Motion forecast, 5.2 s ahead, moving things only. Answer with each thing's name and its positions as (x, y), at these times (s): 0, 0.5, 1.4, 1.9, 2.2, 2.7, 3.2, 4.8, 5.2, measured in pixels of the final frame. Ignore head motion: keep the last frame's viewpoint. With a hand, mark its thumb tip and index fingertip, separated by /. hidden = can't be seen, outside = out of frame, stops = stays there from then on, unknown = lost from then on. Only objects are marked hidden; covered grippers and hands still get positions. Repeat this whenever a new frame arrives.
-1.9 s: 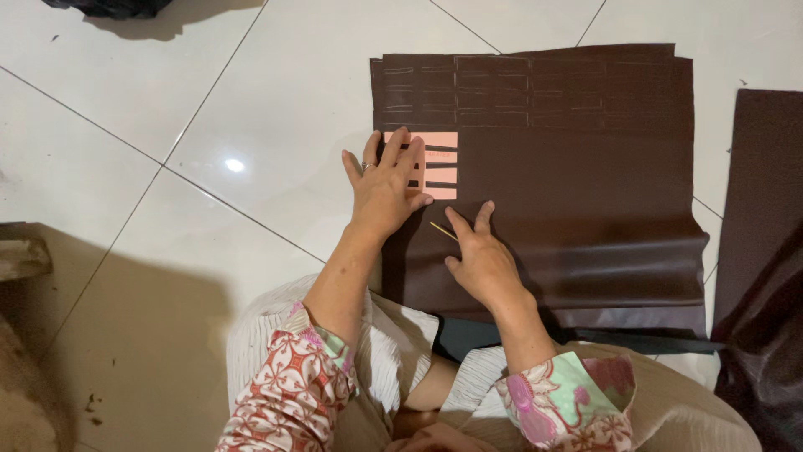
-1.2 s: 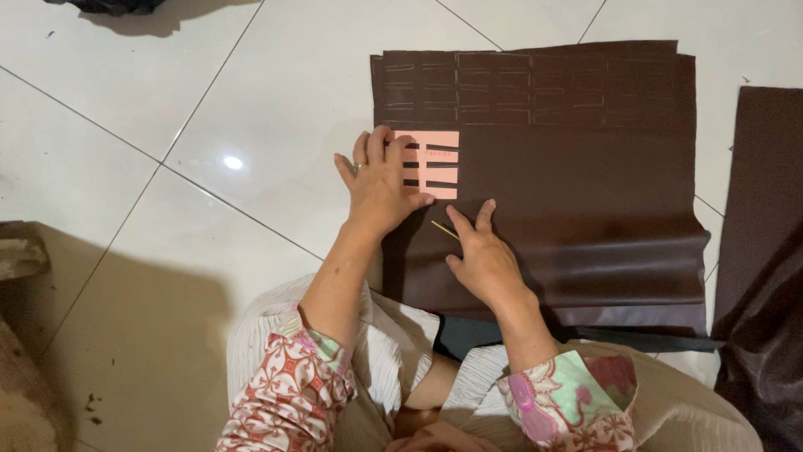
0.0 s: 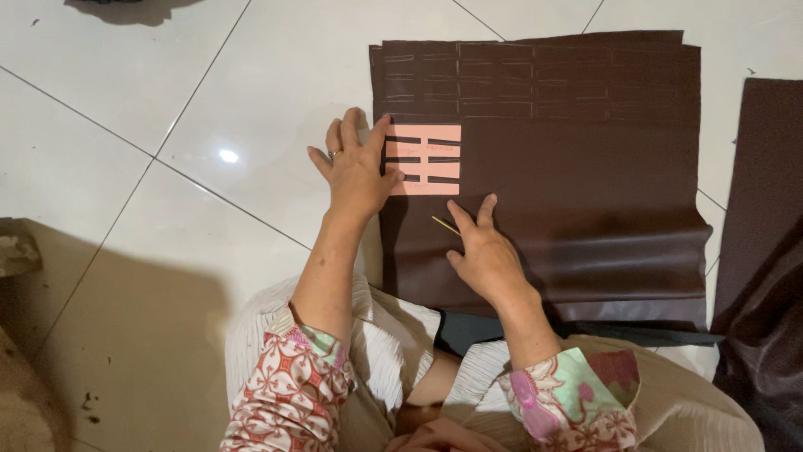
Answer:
pink slotted paper template: (423, 159) (416, 156) (418, 162) (421, 158) (423, 166) (429, 184) (454, 189) (563, 200) (559, 202)
thin gold marking pen: (450, 227) (451, 227) (455, 225) (451, 227) (450, 227) (453, 228) (452, 228) (605, 134) (602, 132)
left hand: (400, 176)/(390, 114) (403, 184)/(404, 129) (404, 175)/(399, 139) (406, 171)/(402, 139) (407, 180)/(404, 148) (410, 193)/(407, 165) (427, 184)/(435, 165) unknown
right hand: (450, 258)/(454, 202) (451, 257)/(454, 202) (450, 254)/(457, 196) (448, 254)/(453, 200) (448, 254)/(453, 200) (448, 254)/(453, 219) (447, 256)/(452, 221) (577, 158)/(578, 135) (574, 158)/(576, 136)

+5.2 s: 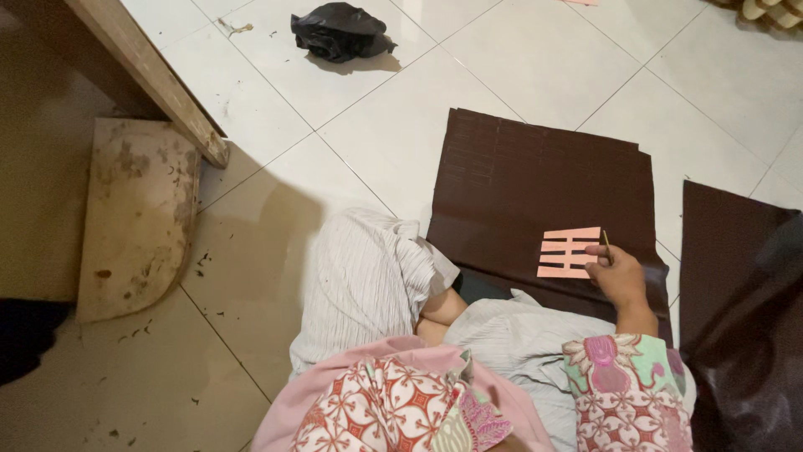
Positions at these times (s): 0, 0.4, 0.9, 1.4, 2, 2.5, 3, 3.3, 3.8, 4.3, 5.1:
pink slotted paper template: (568, 254) (558, 252) (500, 242) (474, 259) stops
thin gold marking pen: (607, 247) (599, 248) (539, 245) (535, 239) (528, 250) (525, 251) (524, 250) (524, 252) (524, 252) (525, 252) (533, 252)
left hand: outside outside (368, 192)/(309, 149) (383, 221)/(300, 196) (373, 243)/(294, 217) (367, 246)/(293, 221) (367, 244)/(292, 219) (368, 243)/(292, 218) (368, 240)/(293, 216) (368, 243)/(295, 219) (451, 288)/(439, 263)
right hand: (585, 263)/(587, 248) (577, 262)/(576, 246) (511, 253)/(517, 241) (512, 242)/(502, 234) (517, 234)/(507, 231) (518, 238)/(515, 233) (515, 237)/(511, 233) (515, 239)/(511, 234) (516, 240)/(510, 235) (515, 238)/(511, 234) (525, 236)/(524, 230)

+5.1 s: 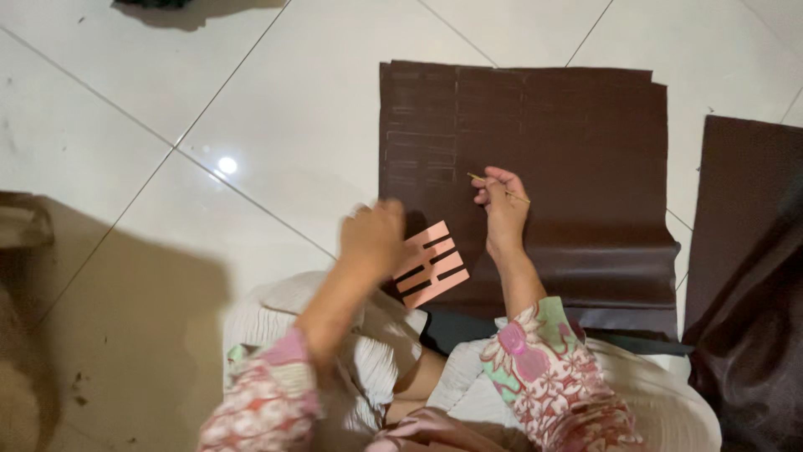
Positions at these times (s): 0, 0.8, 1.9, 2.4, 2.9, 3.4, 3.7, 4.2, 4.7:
pink slotted paper template: (427, 265) (427, 196) (434, 204) stops
thin gold marking pen: (498, 187) (494, 203) (495, 212) (491, 211) (486, 212) (483, 212) (485, 213) stops
left hand: (409, 246)/(391, 217) (402, 183)/(423, 172) (408, 199)/(428, 186) (408, 200)/(427, 186) (425, 212)/(446, 194) (430, 217)/(447, 199) (428, 219)/(447, 197) stops
right hand: (488, 170)/(486, 160) (481, 189)/(478, 182) (484, 200)/(480, 193) (480, 199)/(474, 193) (474, 201)/(470, 194) (471, 202)/(466, 195) (472, 201)/(464, 195) (472, 207)/(462, 203) (473, 205)/(465, 197)

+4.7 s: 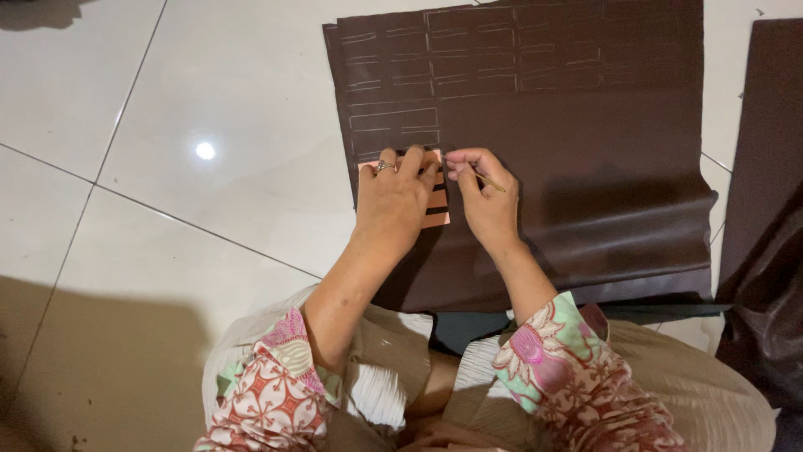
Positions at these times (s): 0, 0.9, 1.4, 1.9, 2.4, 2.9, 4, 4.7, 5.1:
pink slotted paper template: (405, 192) (393, 188) (384, 190) (392, 153) (296, 99) (314, 110) (320, 111) stops
thin gold marking pen: (479, 175) (501, 133) (534, 201) (514, 179) (489, 153) (499, 169) (507, 176) stops
left hand: (413, 193)/(430, 160) (419, 219)/(416, 156) (388, 228)/(410, 167) (399, 140)/(388, 147) (260, 94)/(283, 90) (285, 115)/(304, 111) (294, 123)/(313, 115) stops
right hand: (461, 164)/(451, 156) (511, 117)/(492, 109) (513, 197)/(521, 175) (490, 140)/(477, 125) (481, 136)/(487, 127) (490, 161)/(493, 148) (495, 166)/(498, 149) (490, 169)/(491, 153) (491, 167)/(492, 153)

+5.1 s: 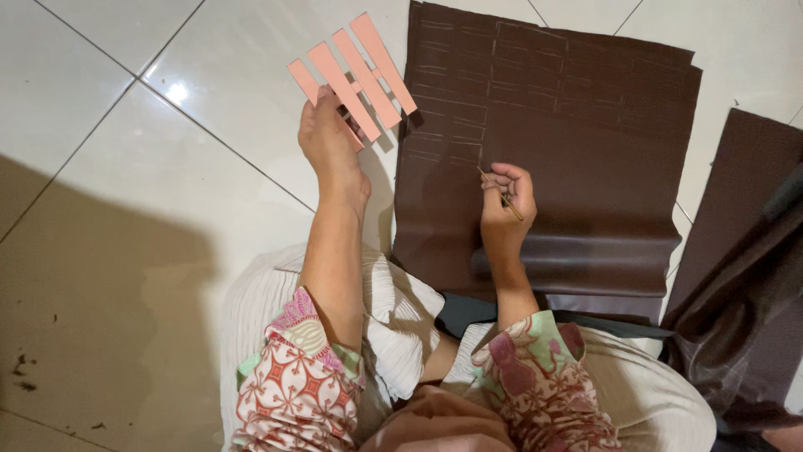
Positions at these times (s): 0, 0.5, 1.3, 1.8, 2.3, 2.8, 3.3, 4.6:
pink slotted paper template: (353, 83) (353, 84) (352, 85) (349, 87) (352, 88) (430, 156) (427, 168) (434, 168)
thin gold marking pen: (501, 193) (512, 178) (534, 153) (537, 135) (510, 138) (493, 184) (469, 180) (480, 184)
brown leather sheet with traced outlines: (542, 162) (542, 162) (547, 153) (550, 140) (548, 148) stops
left hand: (325, 87)/(342, 82) (325, 85)/(341, 79) (323, 85)/(341, 83) (321, 85)/(337, 82) (324, 86)/(340, 79) (415, 137)/(416, 120) (420, 143)/(434, 103) (438, 212)/(441, 163)
right hand: (490, 179)/(494, 166) (516, 174)/(514, 162) (494, 147)/(542, 119) (497, 125)/(547, 95) (474, 145)/(499, 102) (460, 197)/(481, 154) (438, 203)/(461, 152) (453, 209)/(468, 164)

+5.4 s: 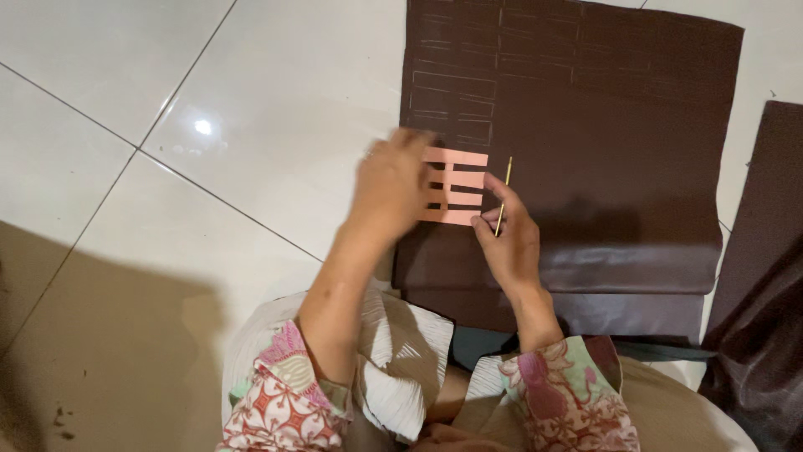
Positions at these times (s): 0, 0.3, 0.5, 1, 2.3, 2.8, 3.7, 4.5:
pink slotted paper template: (448, 187) (446, 185) (446, 185) (448, 182) (451, 191) (450, 188) (429, 194) (469, 159)
thin gold marking pen: (503, 197) (493, 198) (491, 198) (532, 176) (512, 195) (510, 196) (506, 188) (517, 185)
left hand: (425, 176)/(429, 137) (421, 191)/(420, 131) (422, 203)/(430, 141) (415, 167)/(424, 161) (450, 251)/(474, 190) (430, 216)/(453, 163) (426, 191)/(431, 134) (448, 216)/(446, 225)
right hand: (473, 221)/(488, 175) (464, 224)/(480, 178) (459, 224)/(476, 175) (509, 193)/(520, 160) (484, 208)/(491, 192) (476, 215)/(489, 183) (473, 207)/(480, 181) (488, 201)/(492, 173)

